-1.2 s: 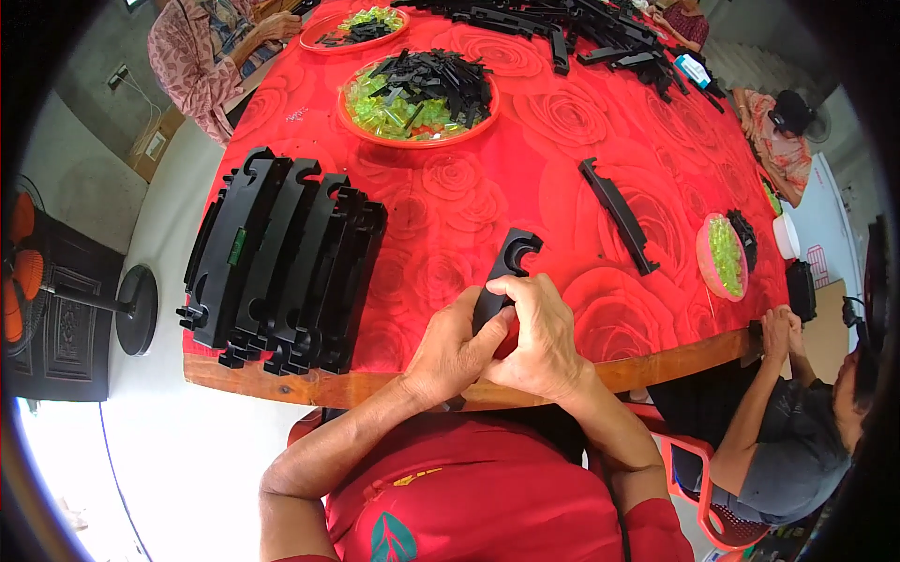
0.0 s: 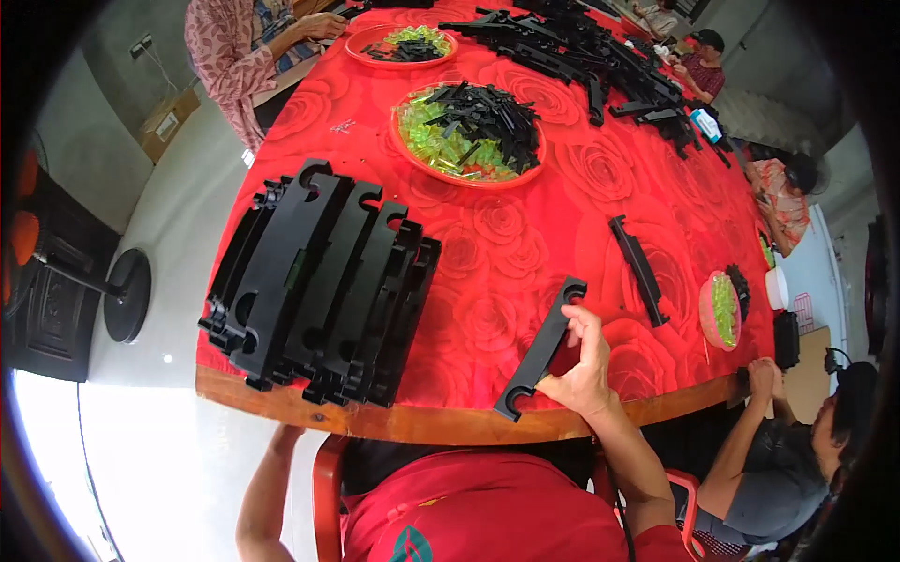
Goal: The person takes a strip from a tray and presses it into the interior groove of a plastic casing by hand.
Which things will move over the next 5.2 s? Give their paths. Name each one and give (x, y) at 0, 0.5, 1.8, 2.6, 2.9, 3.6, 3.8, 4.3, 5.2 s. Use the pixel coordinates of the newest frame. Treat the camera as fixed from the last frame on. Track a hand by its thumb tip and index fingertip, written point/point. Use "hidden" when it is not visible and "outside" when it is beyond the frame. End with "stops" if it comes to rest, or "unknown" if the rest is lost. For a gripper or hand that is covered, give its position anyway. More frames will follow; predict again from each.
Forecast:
long black plastic casing with notched ends: (540, 351) (545, 354) (545, 344) (509, 366) (518, 370) (521, 372) (523, 375) stops
left hand: (309, 405)/(316, 414) (362, 388)/(364, 396) (302, 428)/(302, 442) (508, 329)/(511, 344) (520, 333)/(523, 345) (526, 333)/(529, 346) (527, 338)/(532, 351) (531, 338)/(539, 355) (545, 358)/(539, 362)
right hand: (525, 367)/(564, 308) (527, 377)/(563, 315) (524, 359)/(572, 301) (500, 394)/(526, 323) (500, 391)/(530, 327) (504, 390)/(537, 312) (501, 396)/(534, 330) (506, 403)/(541, 336) (508, 400)/(544, 336)

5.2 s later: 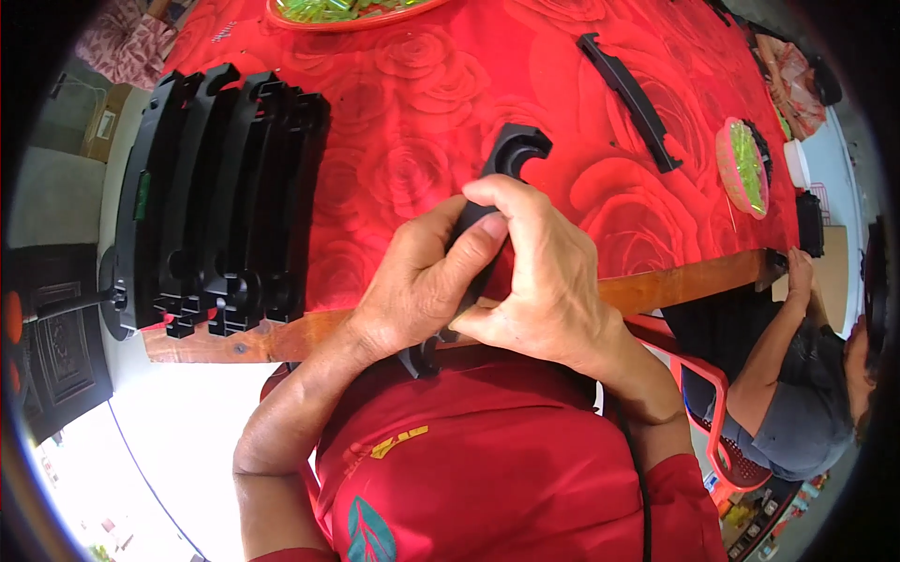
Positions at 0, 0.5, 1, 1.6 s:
right hand: (459, 287)/(471, 183) (459, 289)/(482, 151) (459, 284)/(478, 183) (467, 278)/(486, 191)

